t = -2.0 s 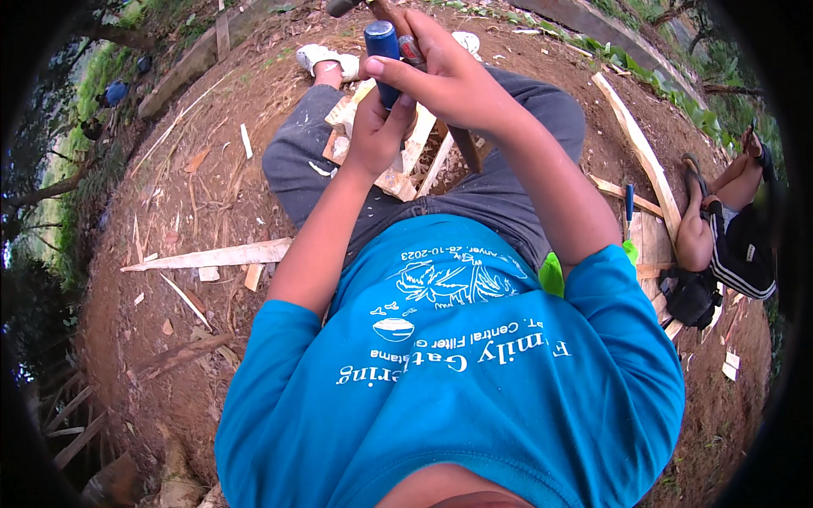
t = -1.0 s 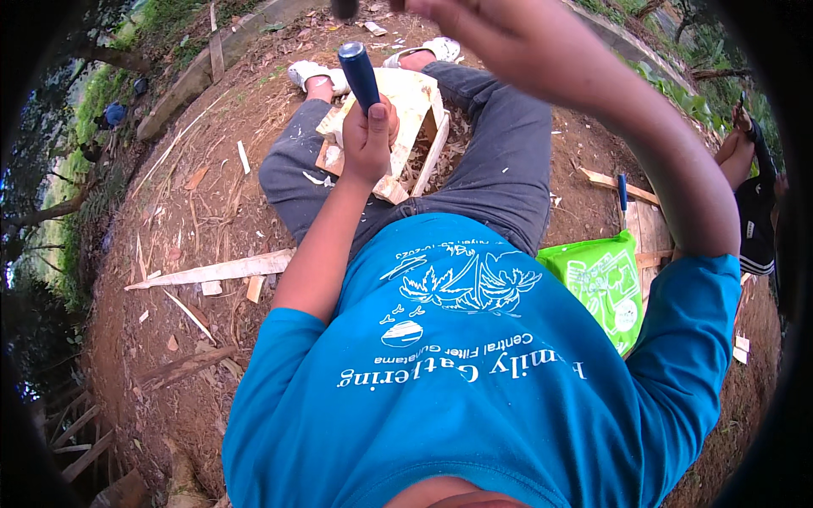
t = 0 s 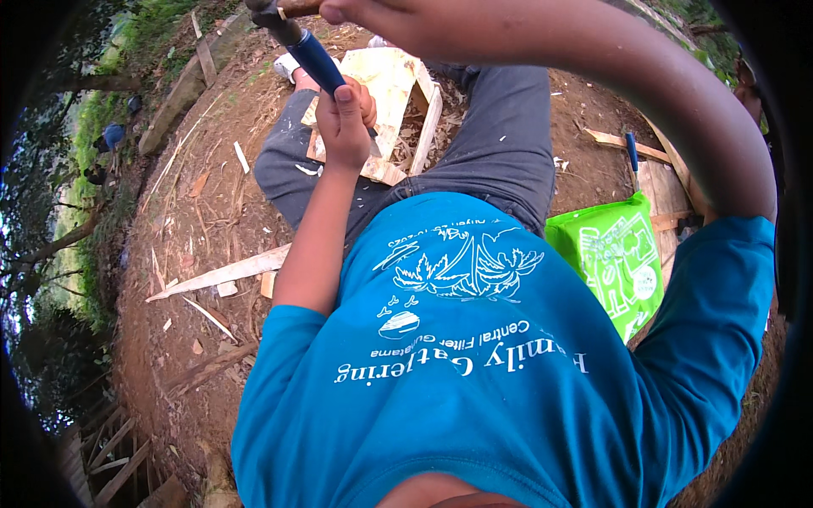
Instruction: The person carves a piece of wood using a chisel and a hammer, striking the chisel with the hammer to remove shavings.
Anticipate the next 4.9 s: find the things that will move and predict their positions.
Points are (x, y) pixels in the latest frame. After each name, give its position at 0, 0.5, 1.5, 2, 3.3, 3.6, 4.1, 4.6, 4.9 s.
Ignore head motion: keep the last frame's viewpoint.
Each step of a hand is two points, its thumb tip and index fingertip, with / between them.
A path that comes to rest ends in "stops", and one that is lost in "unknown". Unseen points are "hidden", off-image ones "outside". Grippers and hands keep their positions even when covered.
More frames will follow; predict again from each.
blue-handled chisel: (333, 81) (337, 79) (321, 75) (324, 78) (329, 89) (344, 103) (325, 83) (313, 89) (319, 106)
wooden-handled hammer: (302, 8) (315, 8) outside (255, 11) outside outside (450, 57) (387, 103) (381, 126)
small carved wood block: (371, 165) (371, 165) (371, 165) (371, 165) (371, 165) (371, 165) (346, 126) (366, 128) (369, 155)
left hand: (340, 89)/(356, 98) (344, 86)/(360, 96) (326, 83)/(345, 99) (329, 90)/(350, 97) (335, 101)/(351, 106) (348, 109)/(361, 118) (342, 107)/(320, 77) (337, 108)/(317, 102) (338, 130)/(316, 127)
right hand: outside/(360, 10) outside/(361, 2) outside outside outside/(404, 20) outside/(394, 6) (406, 33)/(403, 40) (382, 152)/(388, 114) (386, 174)/(385, 135)

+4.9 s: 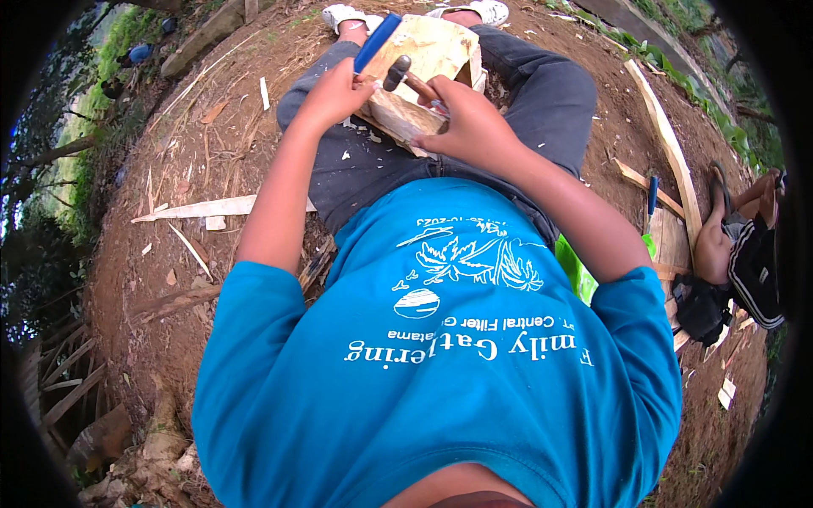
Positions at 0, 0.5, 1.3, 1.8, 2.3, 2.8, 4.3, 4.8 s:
blue-handled chisel: (365, 57) (344, 49) (315, 83) (346, 75) (358, 72) (357, 76) (312, 65) (324, 70)
wooden-handled hammer: (427, 91) (484, 100) (494, 96) (447, 101) (446, 96) (418, 90) (392, 33) (390, 32)
small carved wood block: (403, 118) (403, 122) (422, 92) (396, 102) (401, 99) (395, 102) (400, 98) (402, 100)
left hand: (377, 86)/(355, 78) (369, 49)/(376, 62) (332, 82)/(330, 86) (364, 80)/(351, 86) (373, 87)/(351, 90) (365, 89)/(349, 91) (336, 51)/(334, 78) (352, 61)/(347, 87)
right hand: (418, 141)/(428, 102) (446, 109)/(465, 99) (450, 106)/(474, 87) (411, 139)/(439, 103) (424, 135)/(438, 94) (399, 136)/(421, 98) (375, 70)/(398, 40) (375, 64)/(398, 42)

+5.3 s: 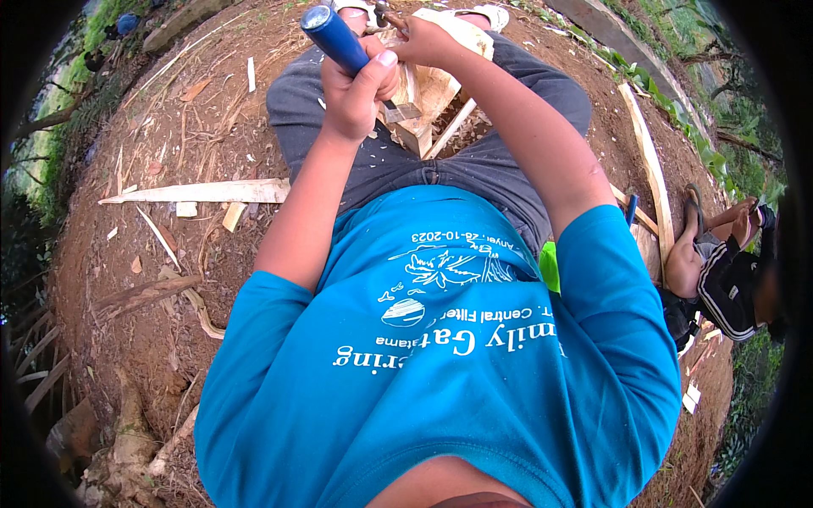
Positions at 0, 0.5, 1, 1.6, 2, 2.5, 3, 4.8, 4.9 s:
blue-handled chisel: (352, 57) (296, 80) (383, 63) (384, 79) (358, 73) (365, 99) (354, 71) (388, 25) (389, 24)
wooden-handled hammer: (401, 25) (455, 39) (454, 17) (430, 12) (405, 17) (391, 18) (442, 56) (472, 117) (472, 117)
small carved wood block: (403, 97) (417, 75) (419, 77) (411, 85) (405, 83) (383, 77) (408, 89) stops
left hand: (385, 54)/(371, 77) (321, 65)/(317, 90) (408, 78)/(389, 65) (400, 96)/(393, 89) (390, 91)/(376, 74) (383, 119)/(372, 96) (391, 73)/(381, 81) (407, 9)/(408, 27) (406, 8)/(408, 26)
right hand: (375, 60)/(404, 34) (412, 46)/(433, 36) (424, 48)/(451, 29) (407, 40)/(429, 24) (377, 48)/(408, 25) (368, 50)/(397, 27) (402, 72)/(430, 55) (400, 62)/(414, 49) (401, 63)/(414, 48)

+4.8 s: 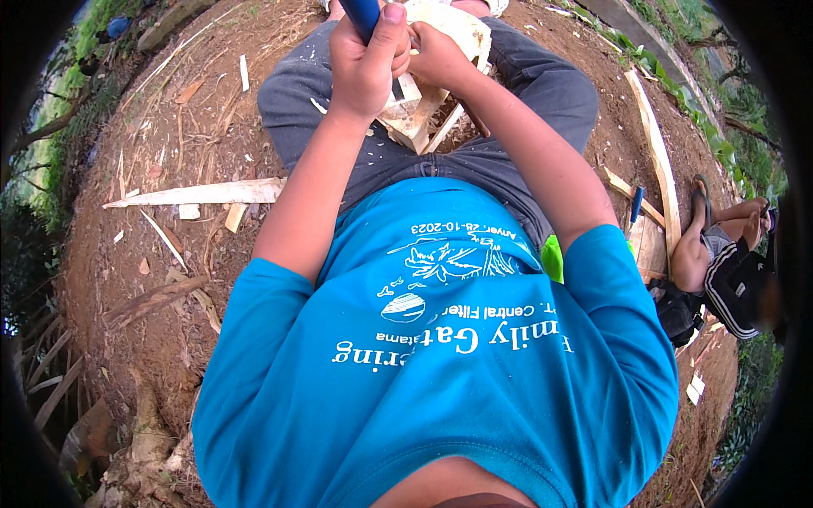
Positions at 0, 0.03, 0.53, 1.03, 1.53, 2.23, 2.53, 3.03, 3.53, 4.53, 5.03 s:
blue-handled chisel: (368, 28) (369, 28) (340, 46) (376, 58) (395, 38) (401, 58) (401, 62) (338, 65) (339, 70) (365, 36) (354, 10)
wooden-handled hammer: (470, 112) (470, 112) (449, 67) (455, 68) (482, 57) (491, 88) (488, 88) (498, 83) (499, 43) (530, 78) (508, 101)
small carved wood block: (405, 86) (405, 86) (411, 46) (414, 69) (424, 71) (431, 95) (432, 98) (422, 101) (427, 71) (439, 77) (389, 69)
small wooden stool: (427, 91) (427, 91) (427, 91) (427, 91) (427, 91) (427, 91) (427, 91) (427, 91) (427, 91) (435, 58) (421, 66)
left hand: (387, 9)/(390, 28) (386, 8)/(390, 27) (384, 41)/(362, 51) (418, 78)/(384, 73) (415, 74)/(388, 39) (422, 103)/(393, 70) (422, 96)/(392, 67) (364, 83)/(331, 80) (359, 79)/(342, 89) (402, 60)/(366, 44) (379, 41)/(373, 19)
right hand: (392, 58)/(406, 42) (392, 58)/(407, 41) (419, 43)/(424, 33) (413, 45)/(432, 44) (428, 46)/(445, 37) (459, 110)/(479, 84) (454, 117)/(476, 91) (468, 103)/(480, 80) (479, 57)/(485, 40) (490, 59)/(515, 60) (478, 82)/(480, 89)

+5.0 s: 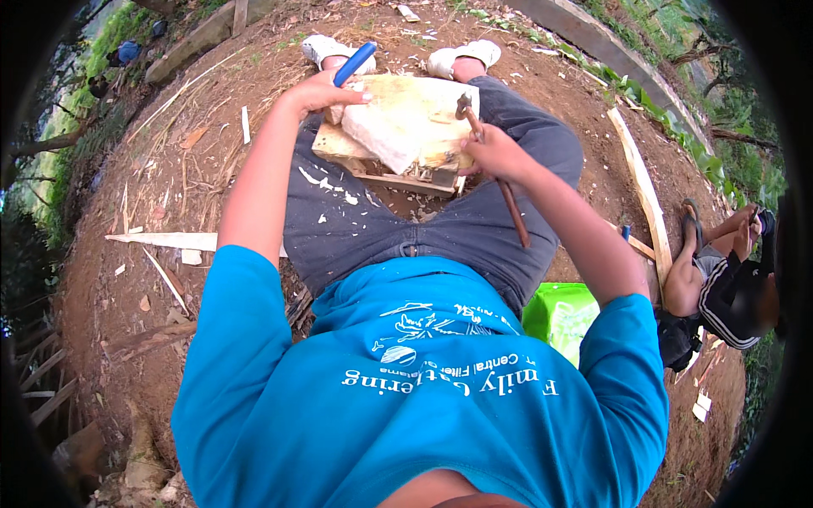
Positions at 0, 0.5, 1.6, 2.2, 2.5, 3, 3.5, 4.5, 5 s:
blue-handled chisel: (346, 72) (319, 91) (340, 81) (422, 70) (434, 66) (441, 70) (447, 76) (458, 79) (458, 78)
wooden-handled hammer: (490, 159) (483, 145) (444, 113) (544, 163) (562, 181) (593, 191) (661, 94) (582, 4) (616, 6)
small carved wood block: (379, 132) (374, 139) (395, 123) (416, 144) stops
left hand: (369, 105)/(364, 80) (347, 107)/(332, 92) (373, 71)/(360, 90) (451, 43)/(439, 68) (463, 54)/(447, 79) (479, 67)/(445, 78) (485, 75)/(462, 86) (495, 80)/(462, 88) (494, 82)/(458, 86)
right hand: (462, 143)/(464, 148) (438, 155)/(459, 130) (422, 144)/(440, 121) (523, 125)/(518, 123) (549, 150)/(536, 135) (583, 157)/(567, 152) (645, 131)/(608, 159) (557, 86)/(555, 83) (569, 88)/(565, 79)

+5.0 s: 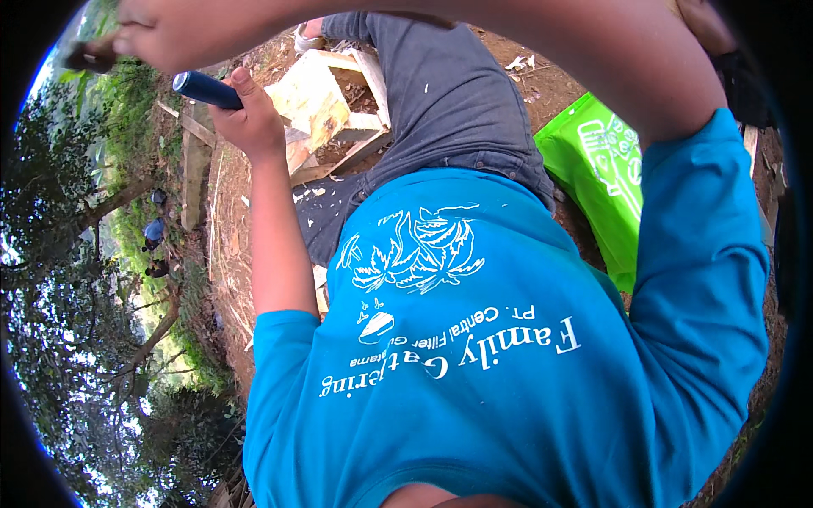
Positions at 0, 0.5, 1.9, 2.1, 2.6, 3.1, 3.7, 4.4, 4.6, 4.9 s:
blue-handled chisel: (230, 98) (232, 97) (237, 91) (242, 89) (243, 89) (243, 87) (245, 87) stops
wooden-handled hammer: (107, 51) (110, 44) (114, 25) (136, 30) (113, 27) (141, 31) (137, 24) (424, 39) (149, 28) (154, 35)
left hand: (243, 69)/(245, 93) (244, 69)/(250, 84) (253, 66)/(256, 82) (257, 64)/(260, 77) (256, 65)/(260, 78) (260, 64)/(262, 77) (263, 64)/(264, 80) stops
right hand: (194, 62)/(205, 47) (180, 63)/(195, 46) (156, 38)/(194, 35) (158, 42)/(193, 34) (163, 21)/(198, 21) (163, 16)/(195, 14) (185, 24)/(205, 20) (177, 27)/(209, 24) (200, 32)/(228, 29) (193, 4)/(205, 4)

